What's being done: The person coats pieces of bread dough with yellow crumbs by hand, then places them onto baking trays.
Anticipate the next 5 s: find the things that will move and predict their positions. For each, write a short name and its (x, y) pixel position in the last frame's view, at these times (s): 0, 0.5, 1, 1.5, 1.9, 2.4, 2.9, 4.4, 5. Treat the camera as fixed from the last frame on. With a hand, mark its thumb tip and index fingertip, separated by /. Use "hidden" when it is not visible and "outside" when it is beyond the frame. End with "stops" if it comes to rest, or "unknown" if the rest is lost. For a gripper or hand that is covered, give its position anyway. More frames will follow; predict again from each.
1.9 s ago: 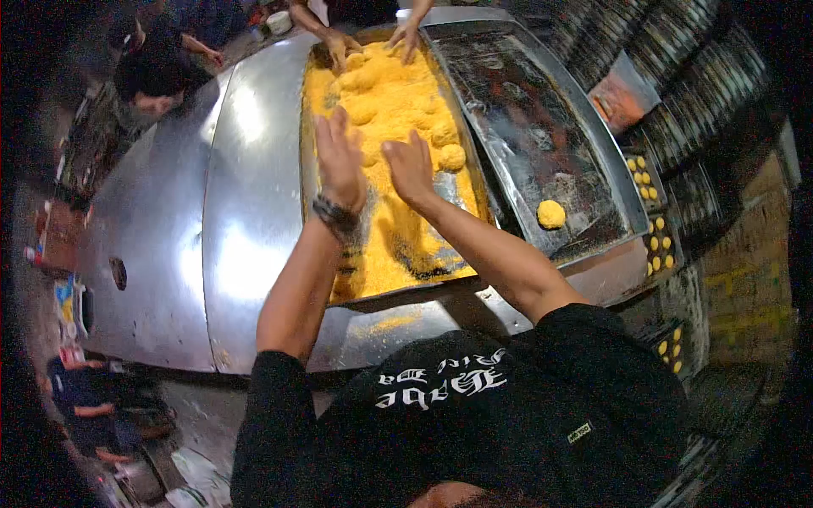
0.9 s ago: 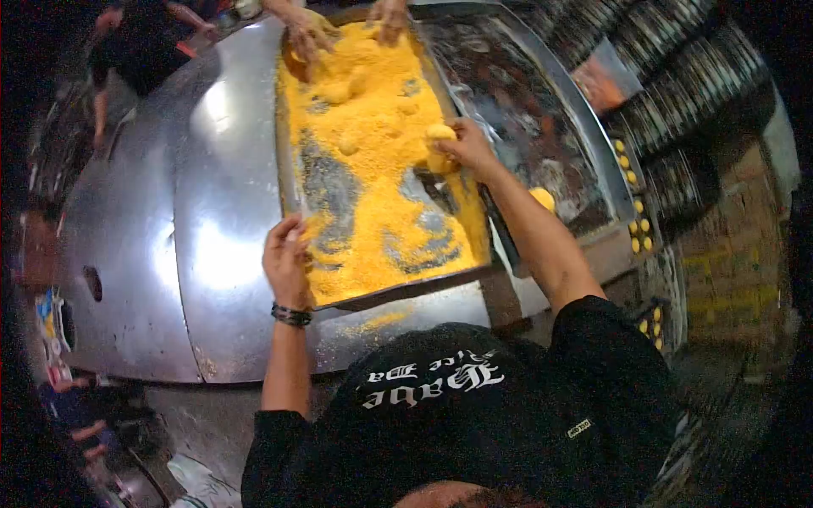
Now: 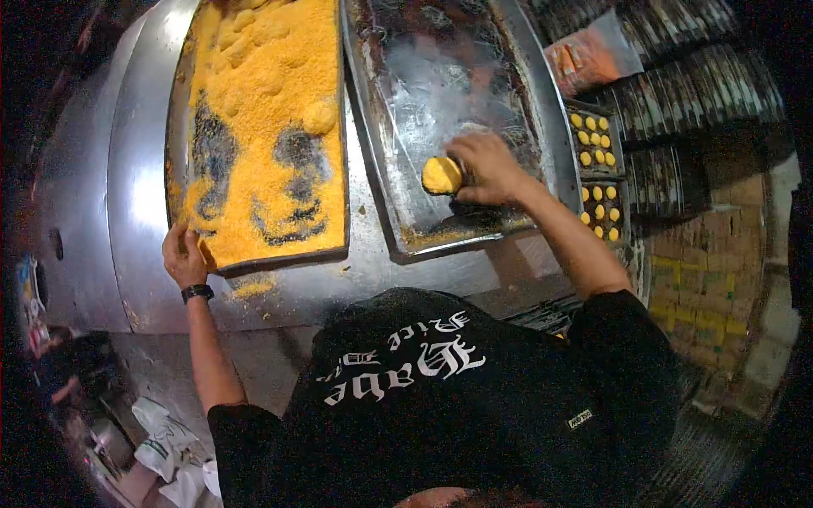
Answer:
yellow crumb-coated dough piece: (436, 179) (436, 179) (436, 179) (436, 179) (436, 179) (470, 181) hidden (483, 194) (483, 194)
yellow crumb-coated dough piece: (447, 171) (454, 112) (452, 114) (451, 116) (466, 118) stops
yellow crumb-coated dough piece: (319, 117) (319, 117) (319, 117) (319, 117) (319, 117) (319, 117) (319, 117) (452, 79) (457, 70)
left hand: (186, 232)/(181, 226) (187, 235)/(181, 229) (188, 237)/(184, 232) (185, 229)/(181, 224) (188, 229)/(185, 223) (185, 231)/(182, 226) (195, 237)/(191, 233) (204, 263)/(203, 260) (234, 239)/(231, 236)
right hand: (466, 182)/(450, 146) (447, 131)/(464, 104) (434, 80)/(450, 62) (448, 119)/(461, 105) (504, 119)/(509, 105) (469, 181)/(479, 170) (454, 147)/(462, 115) (436, 47)/(449, 31) (280, 99)/(270, 91)

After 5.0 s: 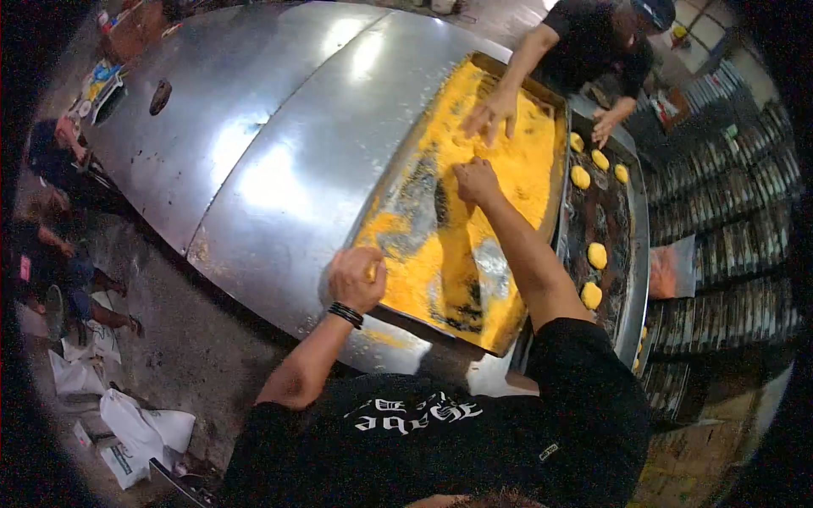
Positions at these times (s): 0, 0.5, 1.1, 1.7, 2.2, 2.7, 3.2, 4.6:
yellow crumb-coated dough piece: hidden (504, 192) (586, 207) (579, 207) (609, 233) stops
left hand: (379, 264)/(378, 260) (387, 261)/(386, 256) (326, 244)/(322, 244) (323, 265)/(320, 262) (353, 262)/(352, 259) (378, 263)/(375, 259) (377, 258)/(371, 261) (411, 262)/(406, 264)
right hand: (462, 183)/(456, 170) (510, 188)/(512, 184) (575, 204)/(580, 198) (577, 179)/(592, 178) (500, 177)/(493, 164) (495, 222)/(501, 199) (468, 219)/(470, 201) (515, 275)/(524, 259)

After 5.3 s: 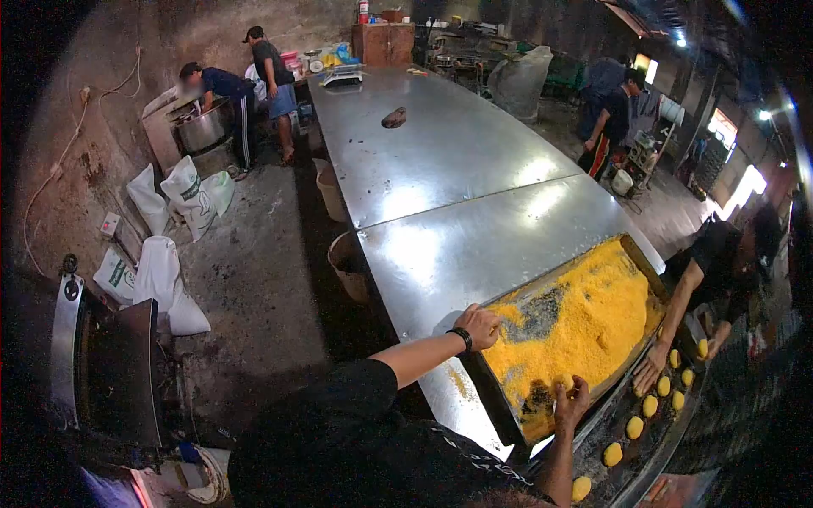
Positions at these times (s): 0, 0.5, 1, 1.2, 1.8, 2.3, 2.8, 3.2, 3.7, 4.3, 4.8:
yellow crumb-coated dough piece: hidden hidden (524, 352) (552, 362) (571, 493) (577, 503) outside outside stops
left hand: (495, 330)/(491, 328) (497, 330)/(494, 329) (465, 295)/(463, 292) (474, 288)/(471, 285) (461, 274)/(461, 273) (445, 288)/(445, 286) (478, 299)/(475, 298) (480, 305)/(481, 301) (495, 309)/(503, 302) (481, 399)/(497, 381) (478, 394)/(490, 375)
right hand: (562, 385)/(573, 378) (563, 388)/(575, 382) (545, 354)/(558, 350) (578, 362)/(586, 359) (610, 469)/(614, 468) (600, 469)/(614, 459) (605, 401)/(608, 395) (540, 346)/(546, 337) (536, 327)/(557, 318) (553, 399)/(556, 394) (532, 434)/(558, 420)

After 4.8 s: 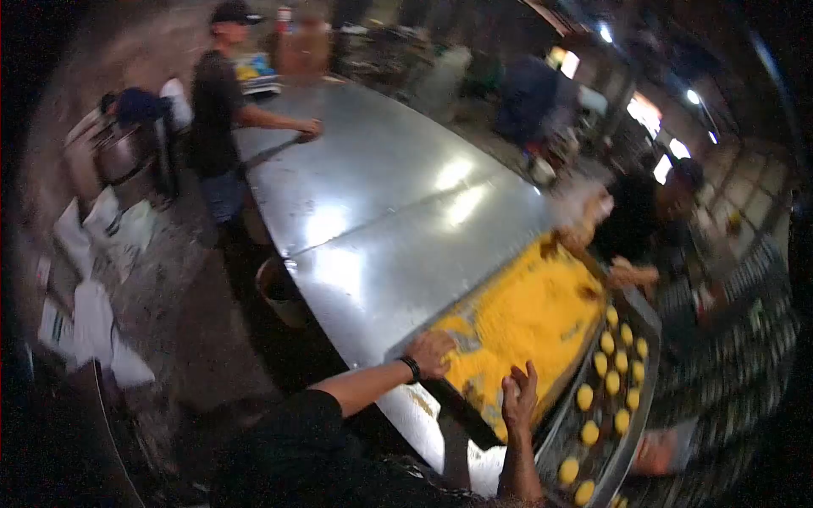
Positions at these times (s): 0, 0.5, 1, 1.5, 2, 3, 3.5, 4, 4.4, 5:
dark metal baking tray: (603, 406) (603, 406) (603, 406) (603, 406) (622, 401) (609, 436) (567, 496) outside outside outside
left hand: (447, 363)/(452, 345) (438, 322)/(443, 313) (439, 342)/(455, 338) (441, 421)/(453, 416) (469, 499)/(476, 494) (593, 379)/(586, 385) (562, 468)/(557, 471) outside outside outside
right hand: (507, 380)/(525, 364) (477, 341)/(498, 334) (536, 425)/(549, 435) (582, 444)/(589, 470) (564, 465)/(573, 484) outside outside unknown

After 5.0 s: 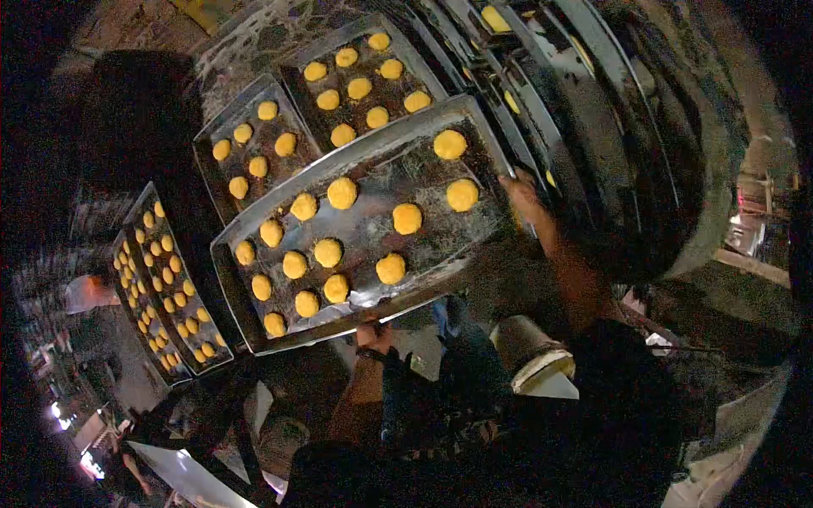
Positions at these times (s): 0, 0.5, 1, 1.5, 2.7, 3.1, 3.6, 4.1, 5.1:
yellow crumb-coated dough piece: (461, 194) (461, 194) (461, 194) (461, 194) (432, 188) (391, 163) (403, 166) stops
yellow crumb-coated dough piece: (406, 218) (406, 218) (406, 218) (406, 218) (400, 222) (353, 290) (336, 313) (317, 337) (372, 275)
yellow crumb-coated dough piece: (328, 251) (328, 251) (336, 242) (440, 227) (482, 224) stops
yellow crumb-coated dough piece: (295, 264) (295, 264) (306, 253) (384, 248) (442, 252) stops
left hand: (376, 317)/(375, 314) (352, 316)/(367, 317) (279, 273)/(271, 268) (358, 254)/(349, 248) (369, 214)/(362, 213) (319, 276)/(311, 273) (288, 307)/(283, 306) (259, 337)/(258, 337) (299, 290)/(299, 278)
right hand: (503, 175)/(502, 172) (405, 206)/(409, 198) (299, 257)/(307, 253) (419, 233)/(423, 220) (402, 182)/(403, 169) (351, 179)/(346, 166) (299, 216)/(290, 193) (257, 257)/(245, 242) (323, 273)/(325, 266)

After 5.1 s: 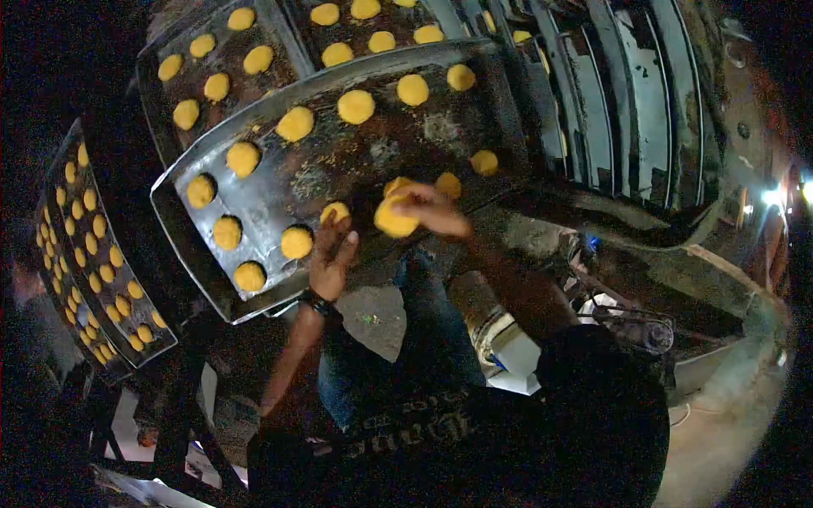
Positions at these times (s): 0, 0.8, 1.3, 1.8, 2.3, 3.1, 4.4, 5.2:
dark metal baking tray: (337, 171) (337, 171) (337, 171) (337, 171) (337, 171) (315, 98) (125, 144) hidden
yellow crumb-coated dough piece: (396, 217) (494, 128) (494, 128) (494, 128) (494, 128) (494, 128) (494, 128) hidden
left hand: (348, 239)/(340, 220) (214, 275)/(201, 276) (199, 288)/(190, 283) (216, 312)/(199, 305) (257, 427)/(246, 424) (233, 247)/(223, 241) (330, 454)/(333, 449) outside
right hand: (394, 208)/(389, 200) (456, 161)/(458, 154) (350, 286)/(343, 273) (431, 245)/(431, 235) (455, 350)/(453, 325) (468, 138)/(465, 127) (452, 418)/(452, 412) outside

